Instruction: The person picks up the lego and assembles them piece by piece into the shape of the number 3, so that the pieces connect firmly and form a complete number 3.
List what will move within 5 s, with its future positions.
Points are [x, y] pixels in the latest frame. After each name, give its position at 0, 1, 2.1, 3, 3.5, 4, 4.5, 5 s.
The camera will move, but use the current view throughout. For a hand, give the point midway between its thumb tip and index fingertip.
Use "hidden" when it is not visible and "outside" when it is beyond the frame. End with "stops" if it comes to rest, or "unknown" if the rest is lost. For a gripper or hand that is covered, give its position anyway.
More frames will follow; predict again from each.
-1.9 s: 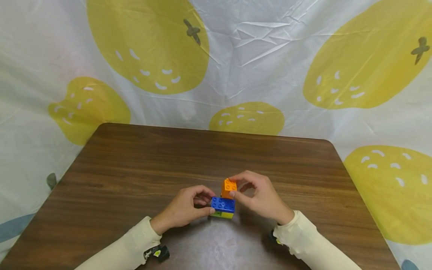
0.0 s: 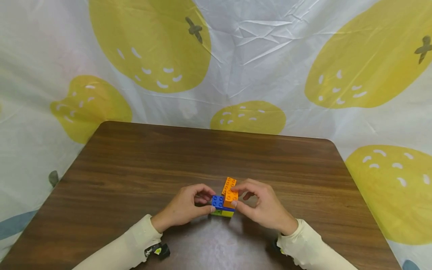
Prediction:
right hand: [233, 194] [232, 195] [232, 196] [234, 191] [237, 184] [234, 181] stops

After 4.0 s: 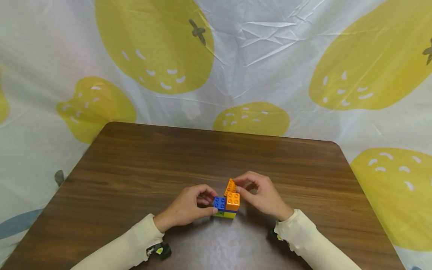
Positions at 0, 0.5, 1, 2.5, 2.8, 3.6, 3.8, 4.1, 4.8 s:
flat orange rectangular lego piece: [231, 187] [231, 186] [232, 186] [234, 187] [233, 188] [234, 185] [235, 183] [236, 182] [237, 180]

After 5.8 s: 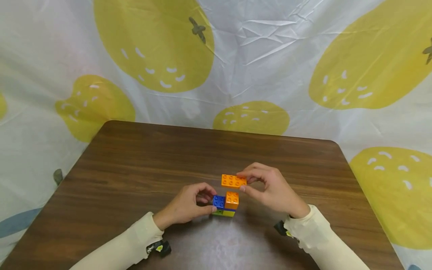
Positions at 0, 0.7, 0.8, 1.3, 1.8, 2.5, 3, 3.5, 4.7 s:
flat orange rectangular lego piece: [234, 181] [231, 184] [230, 185] [227, 189] [225, 193] stops
right hand: [239, 180] [236, 183] [236, 184] [232, 187] [231, 191] [232, 193] stops

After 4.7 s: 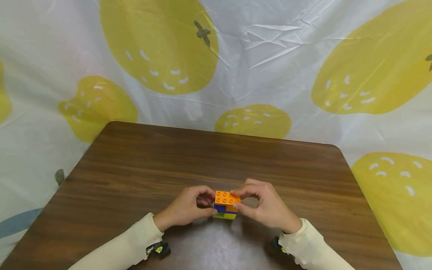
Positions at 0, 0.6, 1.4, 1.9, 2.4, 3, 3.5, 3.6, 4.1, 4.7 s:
orange square lego brick: [231, 208] [231, 208] [231, 208] [233, 208] [234, 203] [235, 196] [234, 191] [234, 190] [233, 185] [232, 178]
flat orange rectangular lego piece: [227, 198] [228, 198] [228, 198] [228, 198] [228, 192] [230, 183] [229, 180] [229, 179] [228, 175] [227, 169]
blue, yellow and green lego stack: [225, 213] [225, 213] [225, 213] [225, 212] [226, 212] [227, 211] [228, 209] [228, 209] [228, 205] [227, 196]
left hand: [220, 202] [220, 202] [220, 202] [219, 202] [221, 200] [222, 194] [220, 188] [220, 187] [220, 182] [220, 174]
right hand: [234, 198] [236, 195] [239, 199] [238, 201] [238, 198] [240, 191] [240, 187] [240, 186] [238, 182] [236, 176]

